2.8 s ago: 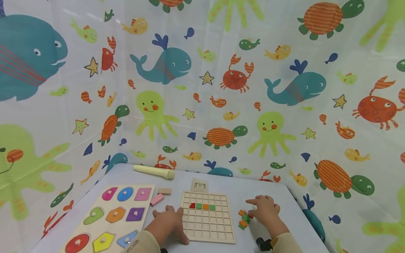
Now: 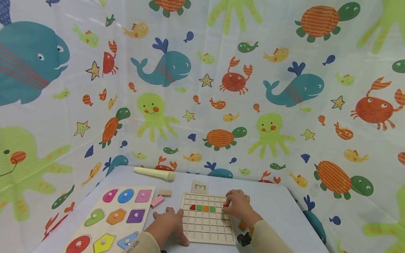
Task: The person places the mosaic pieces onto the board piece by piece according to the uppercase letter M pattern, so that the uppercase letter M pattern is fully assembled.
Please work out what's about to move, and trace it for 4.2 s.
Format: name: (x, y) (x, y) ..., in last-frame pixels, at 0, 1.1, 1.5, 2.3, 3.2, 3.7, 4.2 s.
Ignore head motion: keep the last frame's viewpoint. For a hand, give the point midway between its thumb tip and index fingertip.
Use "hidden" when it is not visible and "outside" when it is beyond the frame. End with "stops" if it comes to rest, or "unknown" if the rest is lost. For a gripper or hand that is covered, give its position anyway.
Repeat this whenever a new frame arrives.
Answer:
red quarter-circle mosaic piece: (226, 205) (218, 207) (217, 207) hidden hidden (218, 209) (219, 210)

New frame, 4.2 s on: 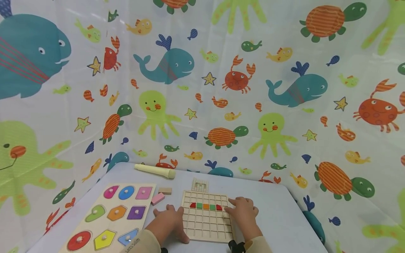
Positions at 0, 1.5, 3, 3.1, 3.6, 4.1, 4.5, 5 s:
green square mosaic piece: hidden hidden (243, 218) (244, 218) (243, 219) (239, 215) (235, 213) (230, 210)
right hand: (225, 205) (242, 220) (240, 221) (241, 221) (238, 223) (240, 223) (239, 222) (226, 214)

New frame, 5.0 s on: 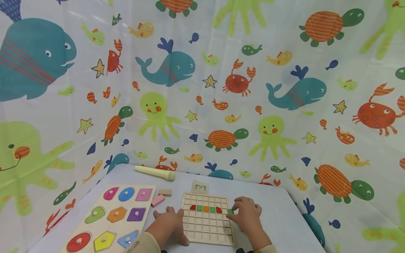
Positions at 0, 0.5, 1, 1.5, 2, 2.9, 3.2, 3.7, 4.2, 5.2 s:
green square mosaic piece: (230, 212) (211, 217) (199, 214) hidden hidden (192, 213) stops
right hand: (226, 216) (207, 222) (195, 220) (188, 216) (189, 216) (188, 215) (190, 217) (195, 216) (202, 214) (245, 233)

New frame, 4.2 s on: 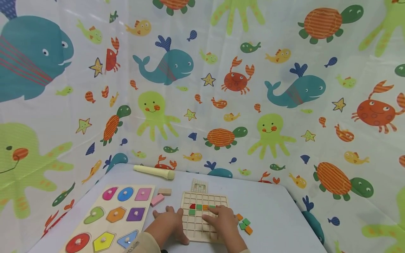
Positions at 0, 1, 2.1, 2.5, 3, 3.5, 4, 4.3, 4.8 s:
orange square mosaic piece: (249, 230) (247, 225) (246, 230) (236, 219) (223, 218) (204, 217) (188, 217) (186, 217) hidden
right hand: (202, 213) (245, 231) (244, 237) (232, 227) (220, 223) (200, 221) (185, 222) (184, 222) (186, 219)

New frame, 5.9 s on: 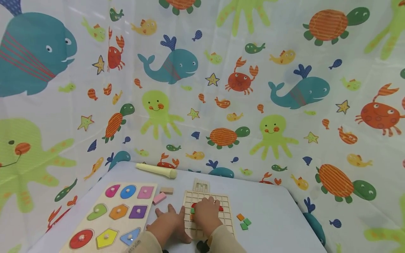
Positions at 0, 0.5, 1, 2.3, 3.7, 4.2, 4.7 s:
green square mosaic piece: (247, 221) (247, 221) (247, 221) (247, 221) (244, 220) (246, 218) (233, 212)
right hand: (193, 216) (192, 218) (196, 221) (245, 221) (241, 225) (243, 223) (229, 216)

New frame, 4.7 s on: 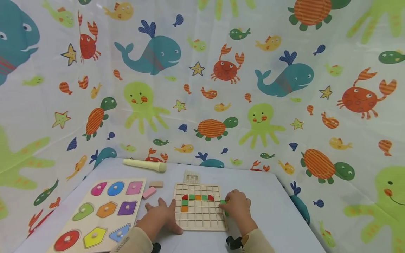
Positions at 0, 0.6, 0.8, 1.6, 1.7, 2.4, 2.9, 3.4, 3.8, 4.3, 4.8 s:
green square mosaic piece: (223, 202) (204, 201) (201, 201) (196, 202) stops
right hand: (219, 206) (199, 207) (196, 207) (193, 206) (193, 206) (192, 207) (195, 206) (196, 207) (197, 209) stops

